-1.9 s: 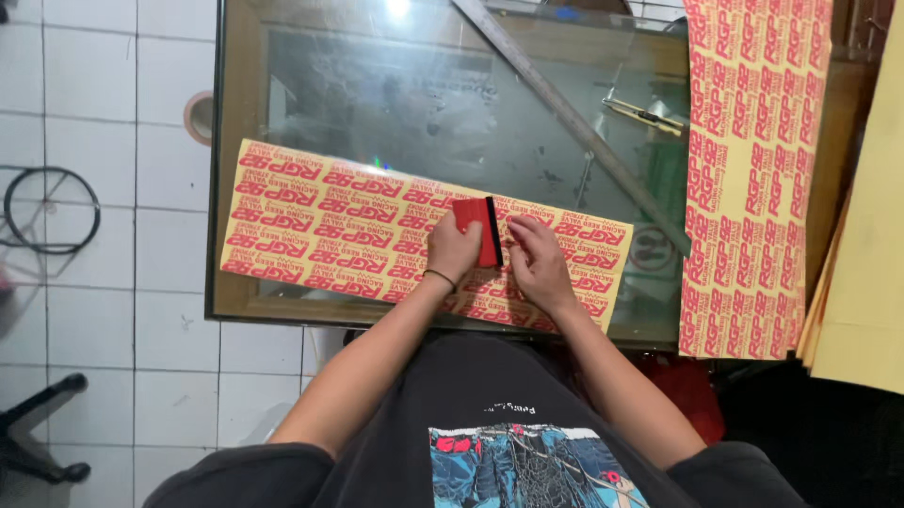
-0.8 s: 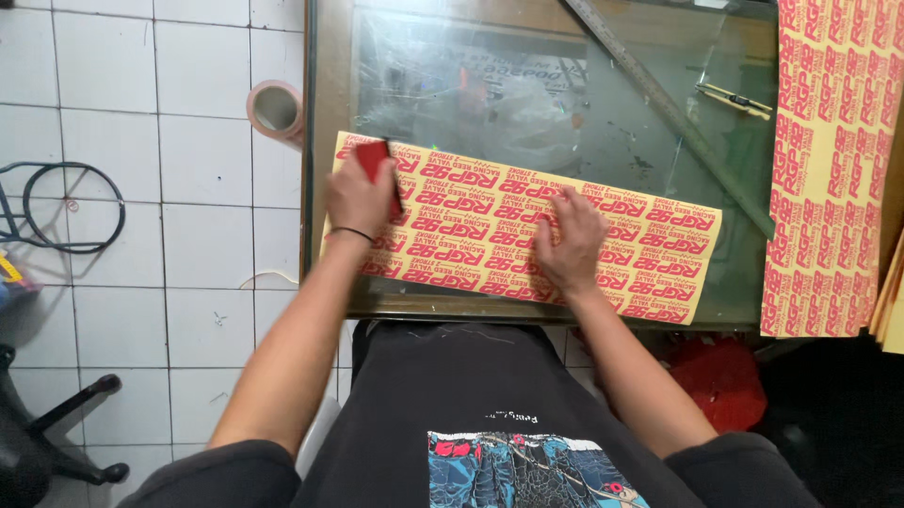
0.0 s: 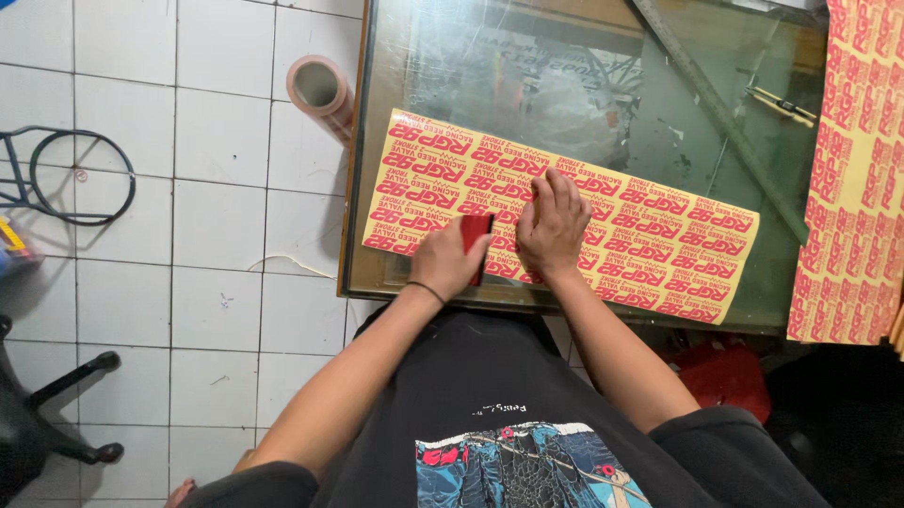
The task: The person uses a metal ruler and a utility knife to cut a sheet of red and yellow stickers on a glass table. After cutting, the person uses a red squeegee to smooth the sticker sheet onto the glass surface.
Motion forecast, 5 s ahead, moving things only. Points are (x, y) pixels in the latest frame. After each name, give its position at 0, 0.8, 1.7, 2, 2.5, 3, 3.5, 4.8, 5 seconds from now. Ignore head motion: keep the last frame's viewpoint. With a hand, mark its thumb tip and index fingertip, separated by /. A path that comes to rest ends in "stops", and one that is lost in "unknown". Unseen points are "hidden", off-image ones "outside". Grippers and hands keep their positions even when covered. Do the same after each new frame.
red squeegee with black edge: (476, 244) (492, 193) (413, 120) (533, 144) (619, 195) (495, 149) (632, 210) stops
left hand: (480, 234)/(457, 229) (473, 219)/(462, 225) (473, 236)/(454, 246) (473, 236)/(453, 246) (470, 228)/(459, 243) (468, 230)/(450, 244) (505, 219)/(490, 217) (504, 76)/(495, 88) (510, 84)/(494, 93)
right hand: (530, 204)/(535, 182) (508, 216)/(496, 185) (426, 125)/(421, 105) (535, 157)/(529, 147) (606, 195)/(604, 202) (494, 155)/(500, 160) (624, 204)/(631, 218) (624, 199)/(630, 217) (629, 198)/(632, 214)

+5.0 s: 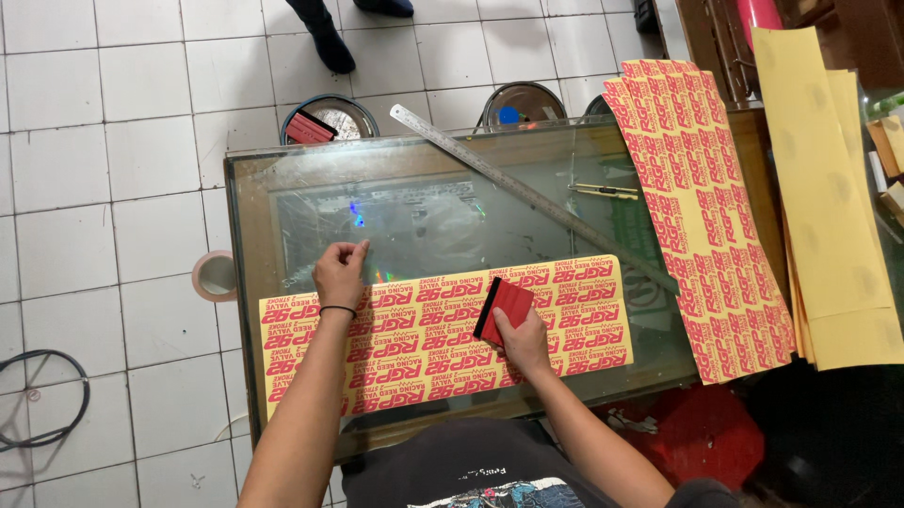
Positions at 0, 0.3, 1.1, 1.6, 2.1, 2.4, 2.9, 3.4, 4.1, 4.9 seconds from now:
red squeegee with black edge: (503, 312) (503, 311) (504, 310) (476, 303) (617, 296) (580, 286) (651, 278) (560, 329) (419, 352) (383, 367)
left hand: (366, 243)/(358, 251) (352, 234)/(355, 252) (363, 246)/(358, 247) (433, 325)/(414, 294) (432, 326)/(413, 293) (480, 320)/(464, 289) (507, 324)/(491, 295) (579, 325)/(555, 335) (429, 346)/(404, 360) (376, 356)/(366, 365)
right hand: (499, 306)/(510, 316) (500, 306)/(509, 316) (501, 306)/(511, 317) (465, 302)/(474, 299) (615, 289)/(622, 287) (568, 286)/(577, 277) (642, 273)/(649, 274) (615, 321)/(606, 304) (600, 317)/(596, 309) (431, 346)/(425, 339)

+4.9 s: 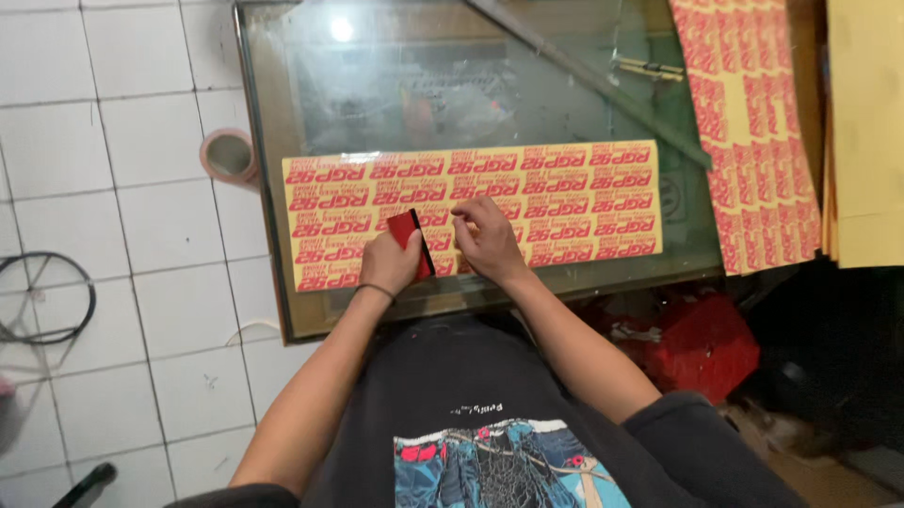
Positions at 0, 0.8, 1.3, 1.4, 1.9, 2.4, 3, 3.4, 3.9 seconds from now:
red squeegee with black edge: (411, 243) (389, 190) (317, 165) (315, 143) (509, 176) (453, 172) (495, 217) (635, 176) (655, 150)
left hand: (405, 229)/(393, 242) (382, 252)/(366, 230) (377, 270)/(367, 243) (378, 269)/(367, 242) (388, 270)/(367, 242) (385, 267)/(365, 243) (407, 249)/(389, 229) (453, 234)/(437, 208) (494, 230)/(480, 205)
right hand: (466, 215)/(459, 207) (405, 215)/(389, 189) (333, 172)/(314, 154) (336, 160)/(320, 138) (483, 177)/(501, 177) (451, 170)/(464, 164) (496, 227)/(512, 224) (623, 192)/(624, 184) (660, 172)/(660, 143)

